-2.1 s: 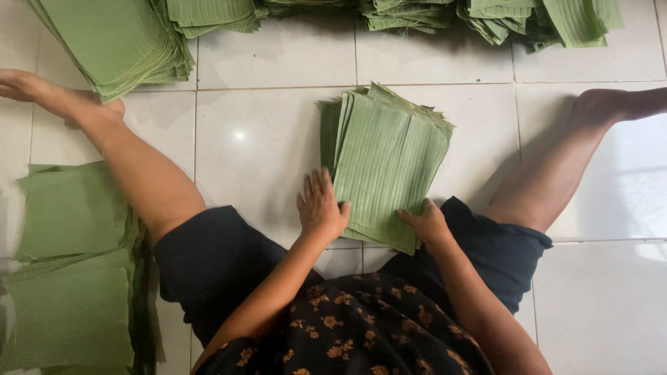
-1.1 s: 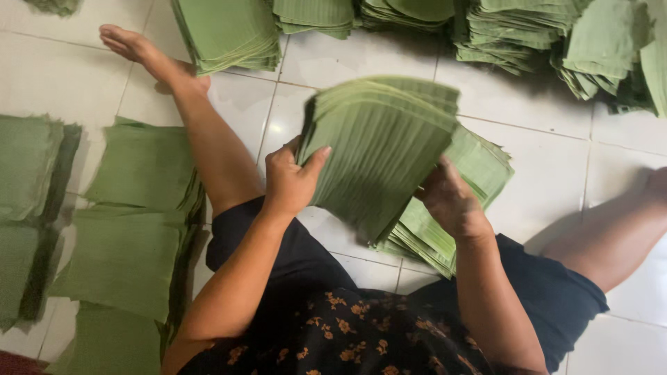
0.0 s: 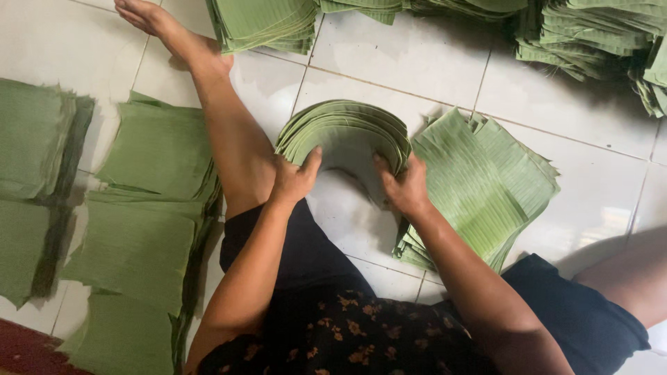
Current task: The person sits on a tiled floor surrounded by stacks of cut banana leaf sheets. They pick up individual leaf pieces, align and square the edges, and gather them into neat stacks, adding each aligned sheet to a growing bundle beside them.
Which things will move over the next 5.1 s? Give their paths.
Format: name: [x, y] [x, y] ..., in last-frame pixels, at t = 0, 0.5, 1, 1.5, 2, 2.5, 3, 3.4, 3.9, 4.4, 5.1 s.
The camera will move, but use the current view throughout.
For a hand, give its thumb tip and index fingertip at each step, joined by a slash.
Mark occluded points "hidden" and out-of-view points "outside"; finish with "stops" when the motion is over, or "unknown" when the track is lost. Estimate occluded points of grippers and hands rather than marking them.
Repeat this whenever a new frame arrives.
bundle of banana leaf sheets: [344, 141] [344, 125] [335, 122] [335, 122] [335, 122] [335, 122] [335, 122] [335, 122] [335, 122] [335, 122] hidden
single banana leaf sheet: [464, 193] [464, 193] [452, 187] [562, 193] [547, 201] [648, 216] stops
bundle of banana leaf sheets: hidden hidden hidden [484, 210] [484, 210] [490, 202] [511, 211] [521, 213] [547, 221] [567, 178] [341, 111]
left hand: [322, 146]/[321, 135] [309, 108]/[303, 97] [380, 148]/[383, 111] [478, 158]/[481, 159] [445, 181]/[439, 163] [424, 192]/[406, 179] [453, 226]/[447, 219] [425, 178]/[457, 195] [466, 214]/[478, 178] [472, 186]/[476, 158] [310, 125]/[300, 110]
right hand: [376, 158]/[382, 141] [430, 161]/[439, 142] [479, 211]/[500, 196] [603, 209]/[631, 196] [558, 221]/[562, 214] [470, 244]/[476, 223] [462, 208]/[446, 182] [508, 197]/[501, 190] [514, 234]/[539, 210] [557, 177]/[563, 172] [431, 193]/[427, 180]

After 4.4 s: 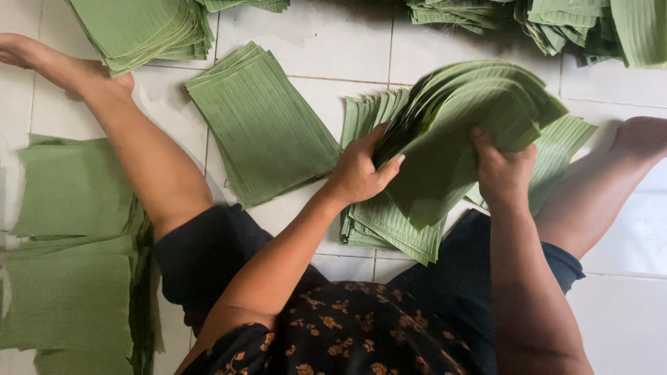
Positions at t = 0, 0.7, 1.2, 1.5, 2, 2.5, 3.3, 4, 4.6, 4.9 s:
bundle of banana leaf sheets: [459, 130] [265, 110] [254, 120] [254, 120] [254, 120] [254, 120] [254, 120] [254, 120] hidden hidden
thick bundle of banana leaf sheets: [396, 214] [396, 214] [396, 214] [396, 214] [414, 169] [419, 171] [446, 133] [455, 158] [256, 112] [255, 121]
left hand: [400, 157]/[398, 129] [243, 131]/[231, 118] [322, 150]/[312, 137] [375, 186]/[355, 170] [378, 205]/[356, 183] [378, 192]/[384, 193] [385, 184]/[366, 131] [380, 185]/[379, 136] [236, 123]/[228, 110] [232, 133]/[204, 124]
right hand: [478, 130]/[483, 125] [373, 172]/[369, 160] [460, 191]/[471, 183] [440, 197]/[467, 177] [422, 204]/[435, 167] [399, 196]/[395, 192] [453, 161]/[459, 147] [464, 160]/[474, 142] [331, 154]/[333, 144] [374, 167]/[372, 154]

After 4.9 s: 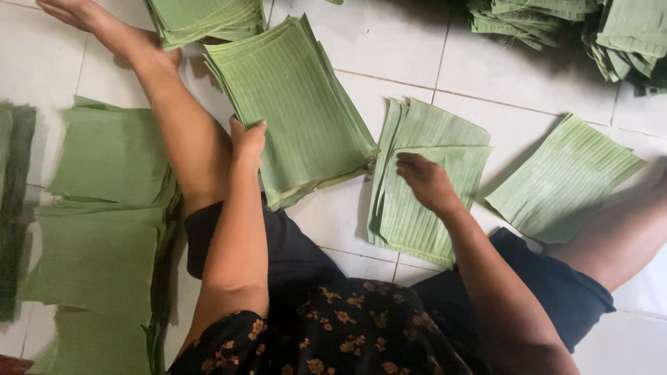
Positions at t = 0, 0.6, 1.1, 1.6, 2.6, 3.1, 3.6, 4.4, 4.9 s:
short banana leaf sheet: [429, 203] [429, 203] [427, 217] [468, 192] [152, 189] [132, 241] [94, 274] stops
stack of banana leaf sheets: [438, 125] [438, 125] [438, 125] [438, 125] [438, 125] [438, 125] [438, 125] [425, 184] [473, 215]
left hand: [264, 119]/[237, 106] [390, 180]/[396, 146] [421, 193]/[420, 184] [388, 156]/[400, 152] [130, 217]/[119, 201] [104, 275]/[82, 279] [344, 199]/[334, 181] [372, 191]/[357, 183] [399, 214]/[410, 200]
right hand: [402, 171]/[402, 158] [448, 203]/[455, 187] [437, 194]/[442, 176] [526, 174]/[523, 172] [443, 188]/[439, 183] [446, 191]/[442, 186] [483, 194]/[495, 183] [452, 204]/[468, 191] [427, 196]/[420, 182]

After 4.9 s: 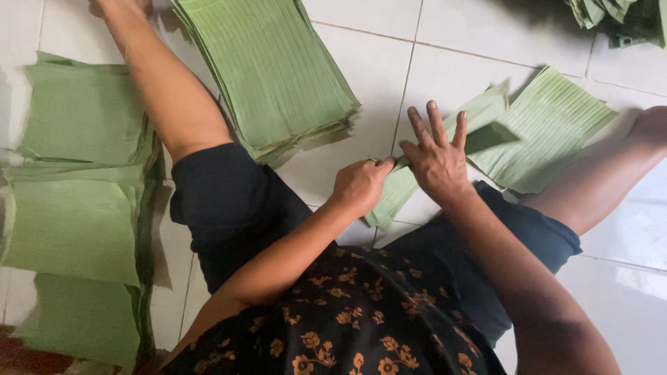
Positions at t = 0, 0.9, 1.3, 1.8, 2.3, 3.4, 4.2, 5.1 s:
stack of banana leaf sheets: [443, 151] [418, 137] [407, 135] [395, 149] [395, 151] [350, 96] [263, 49] [263, 49]
pale banana leaf sheets: hidden hidden hidden hidden hidden [383, 175] [405, 163] [519, 142]
left hand: [381, 174]/[391, 160] [373, 141]/[375, 126] [362, 120]/[373, 116] [335, 132]/[354, 122] [349, 147]/[353, 128] [318, 116]/[318, 107] [320, 147]/[319, 95] [314, 143]/[313, 100]
right hand: [408, 154]/[400, 140] [427, 158]/[434, 142] [428, 149]/[434, 135] [428, 156]/[430, 143] [438, 161]/[437, 152] [413, 171]/[407, 164] [445, 163]/[450, 154] [531, 145]/[602, 139]

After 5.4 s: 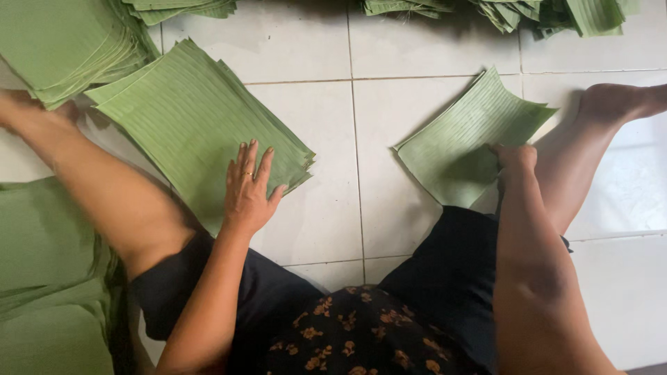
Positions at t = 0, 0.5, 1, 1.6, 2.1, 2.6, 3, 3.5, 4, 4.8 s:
stack of banana leaf sheets: [203, 127] [203, 127] [203, 127] [203, 127] [203, 127] [203, 127] [203, 127] [203, 127] [203, 127] [246, 132]
pale banana leaf sheets: [471, 141] [448, 151] [412, 159] [376, 167] [318, 187] [211, 177] outside outside outside outside
left hand: [283, 187]/[269, 148] [380, 172]/[351, 114] [361, 163]/[364, 156] [329, 185]/[331, 163] [284, 219]/[285, 208] [218, 238]/[211, 223] [28, 312]/[18, 308] outside outside [234, 133]/[211, 150]
right hand: [491, 141]/[513, 137] [473, 160]/[473, 154] [425, 170]/[425, 163] [397, 194]/[390, 188] [362, 199]/[356, 196] [264, 179]/[261, 167] [247, 139]/[240, 131] [298, 126]/[298, 113] [342, 127]/[345, 115] [286, 106]/[306, 75]

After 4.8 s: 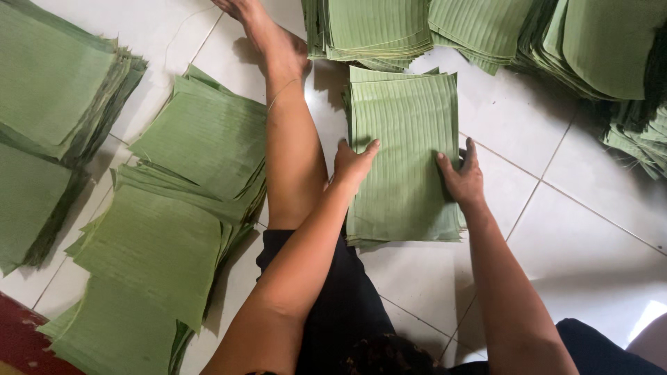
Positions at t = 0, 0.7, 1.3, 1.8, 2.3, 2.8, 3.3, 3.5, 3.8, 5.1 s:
stack of banana leaf sheets: [403, 156] [406, 158] [435, 172] [322, 46] [171, 11] [171, 27] stops
left hand: [378, 143]/[343, 140] [378, 131]/[368, 136] [402, 156]/[392, 141] [263, 36]/[252, 22] [298, 26]/outside [301, 30]/outside [320, 237]/[293, 214] [324, 289]/[304, 263] outside [264, 144]/[258, 133]
right hand: [440, 152]/[470, 137] [446, 167]/[444, 172] [457, 209]/[455, 221] [382, 55]/[396, 52] outside [461, 191]/[454, 176] [435, 273]/[433, 259] [474, 288]/[472, 273] [489, 253]/[477, 238] [448, 313]/[454, 295]

